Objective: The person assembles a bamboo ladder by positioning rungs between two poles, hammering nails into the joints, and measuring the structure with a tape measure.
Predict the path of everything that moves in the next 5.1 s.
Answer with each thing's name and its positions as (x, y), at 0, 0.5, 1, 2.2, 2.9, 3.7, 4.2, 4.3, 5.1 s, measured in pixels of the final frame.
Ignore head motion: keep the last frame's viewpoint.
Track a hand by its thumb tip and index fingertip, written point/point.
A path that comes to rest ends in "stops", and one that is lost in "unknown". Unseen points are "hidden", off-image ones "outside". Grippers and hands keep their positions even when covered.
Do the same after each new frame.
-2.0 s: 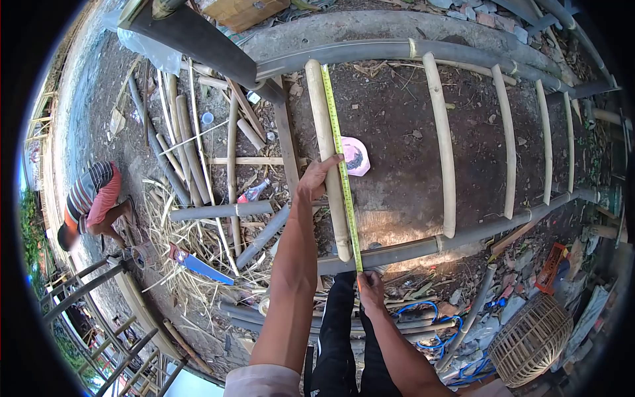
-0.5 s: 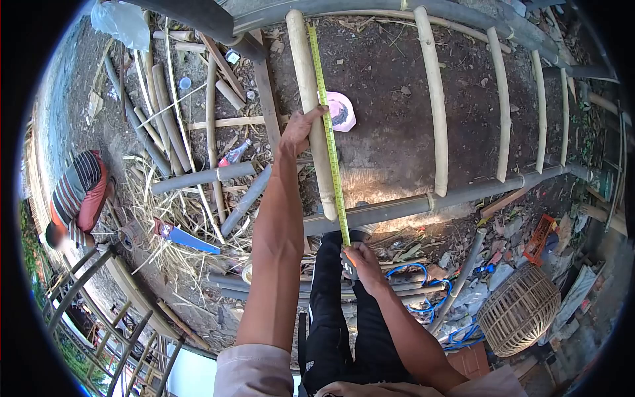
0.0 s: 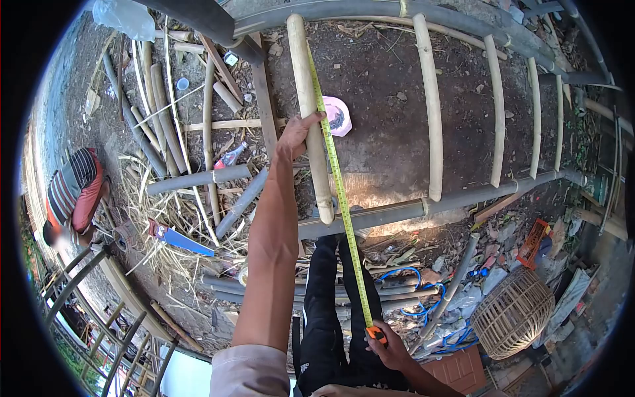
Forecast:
orange and black tape measure: (376, 335) (373, 333) (390, 356) (428, 367) (412, 353) (428, 341) (445, 355) (443, 355) (428, 333)
left hand: (324, 113)/(324, 115) (317, 104)/(303, 109) (330, 82)/(339, 92) (317, 72)/(310, 76) (316, 75)/(313, 77) (317, 77)/(311, 78) (318, 89)/(305, 81) (318, 90)/(305, 82) (321, 83)/(312, 78)
right hand: (371, 339)/(371, 325) (370, 332)/(369, 321) (379, 352)/(378, 341) (437, 345)/(401, 348) (410, 336)/(390, 339) (441, 309)/(399, 326) (459, 319)/(420, 335) (457, 321)/(419, 336) (439, 299)/(402, 319)

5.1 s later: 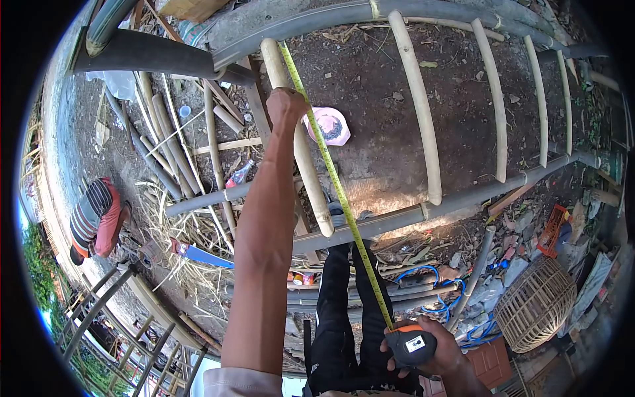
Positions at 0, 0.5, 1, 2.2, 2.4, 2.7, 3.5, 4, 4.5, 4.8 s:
orange and black tape measure: (411, 345) (402, 307) (397, 307) (398, 293) (397, 293) (397, 313) (489, 340) (586, 246) (596, 210) (595, 206)
left hand: (304, 103)/(295, 99) (307, 106)/(293, 102) (310, 106)/(293, 107) (302, 98)/(296, 105) (304, 98)/(297, 105) (300, 92)/(297, 96) (411, 116)/(406, 127) (570, 94)/(566, 95) (567, 84)/(561, 81) (565, 83)/(559, 78)
right hand: (423, 314)/(386, 332) (409, 273)/(379, 301) (405, 271)/(374, 301) (405, 254)/(377, 287) (404, 255)/(376, 288) (400, 288)/(381, 304) (466, 337)/(469, 325) (563, 259)/(561, 256) (589, 215)/(584, 216) (589, 210)/(584, 211)

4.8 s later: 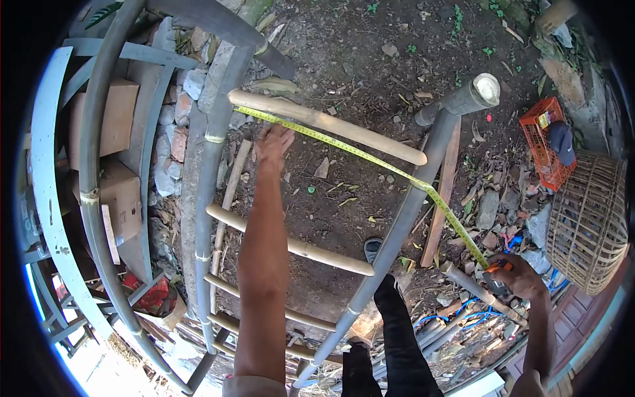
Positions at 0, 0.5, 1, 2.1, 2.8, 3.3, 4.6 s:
orange and black tape measure: (499, 273) (516, 233) (514, 221) (452, 323) (358, 367) (338, 320) (332, 317)
hammer with wooden handle: hidden hidden hidden hidden (296, 339) (296, 339) (293, 384)
left hand: (280, 124)/(278, 124) (281, 122)/(281, 123) (280, 121)/(280, 124) (376, 295)/(380, 291) outside (275, 365)/(275, 364) outside
right hand: (493, 276)/(491, 268) (509, 215)/(502, 221) (511, 200)/(505, 208) (440, 341)/(445, 314) (343, 389)/(342, 376) (331, 335)/(323, 327) outside/(271, 396)

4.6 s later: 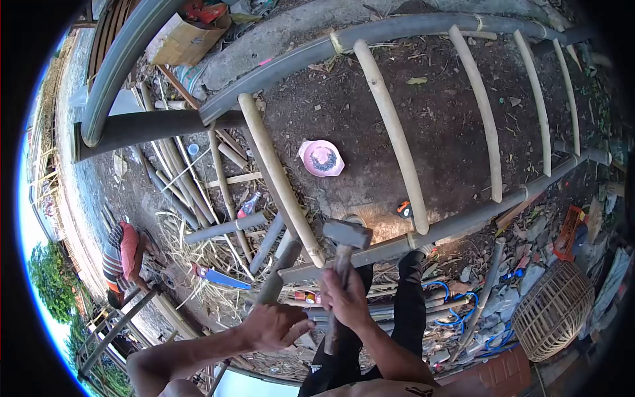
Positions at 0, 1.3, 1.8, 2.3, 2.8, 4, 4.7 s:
hammer with wooden handle: (341, 268) (446, 359) (512, 307) (559, 269) (562, 215) (538, 185) (567, 199)
pink bowl of nails: (321, 159) (340, 190) (546, 236) (535, 202) (526, 152) (536, 147) (536, 147)
left hand: (313, 316)/(304, 309) (337, 217)/(327, 211) (529, 254)/(521, 246) (521, 209)/(516, 205) (517, 166)/(512, 165) (517, 146)/(514, 144) (547, 193)/(547, 190)
right hand: (334, 278)/(331, 274) (449, 354)/(448, 349) (529, 295)/(523, 302) (569, 257)/(566, 264) (563, 210)/(563, 210) (550, 183)/(546, 183) (574, 193)/(572, 188)

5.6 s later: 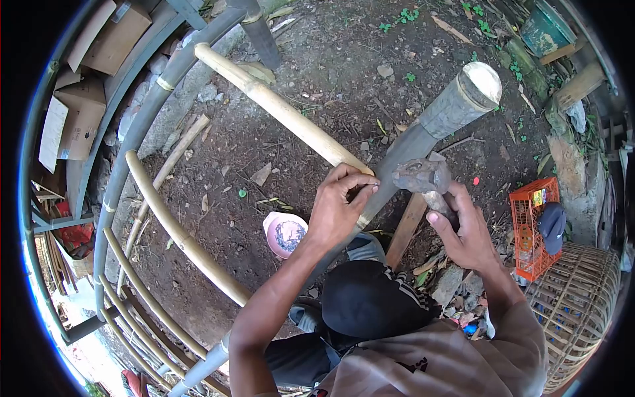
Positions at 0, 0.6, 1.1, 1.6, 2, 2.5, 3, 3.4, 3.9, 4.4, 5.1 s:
hammer with wooden handle: (437, 201) (413, 198) (410, 196) (410, 199) (408, 200) (423, 200) (406, 201) (405, 202) (401, 205) (428, 190) (436, 192)
left hand: (371, 191)/(373, 182) (369, 191)/(370, 185) (370, 191)/(369, 183) (379, 206)/(366, 182) (379, 205)/(366, 167) (378, 205)/(355, 161) (379, 205)/(356, 162) (378, 205)/(355, 162) (378, 206)/(355, 165) (290, 202)/(288, 201) (297, 234)/(297, 232)
right hand: (433, 213)/(439, 184) (420, 214)/(419, 190) (418, 212)/(417, 190) (415, 214)/(418, 192) (415, 217)/(414, 196) (419, 218)/(420, 196) (412, 219)/(412, 198) (410, 218)/(410, 199) (408, 219)/(408, 199) (428, 202)/(432, 186) (434, 206)/(440, 191)

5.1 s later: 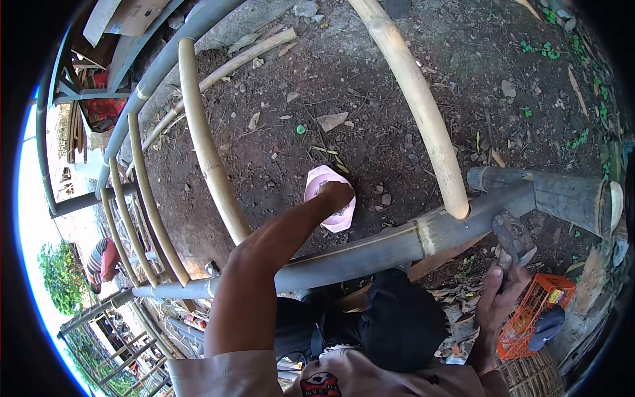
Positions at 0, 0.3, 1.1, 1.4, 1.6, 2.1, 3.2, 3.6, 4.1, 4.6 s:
hammer with wooden handle: (506, 260) (507, 260) outside outside outside outside outside outside stops
left hand: (339, 201)/(340, 198) (334, 197)/(335, 192) outside outside outside outside stops
right hand: (497, 273)/(510, 261) (499, 272)/(512, 259) outside outside outside outside outside stops

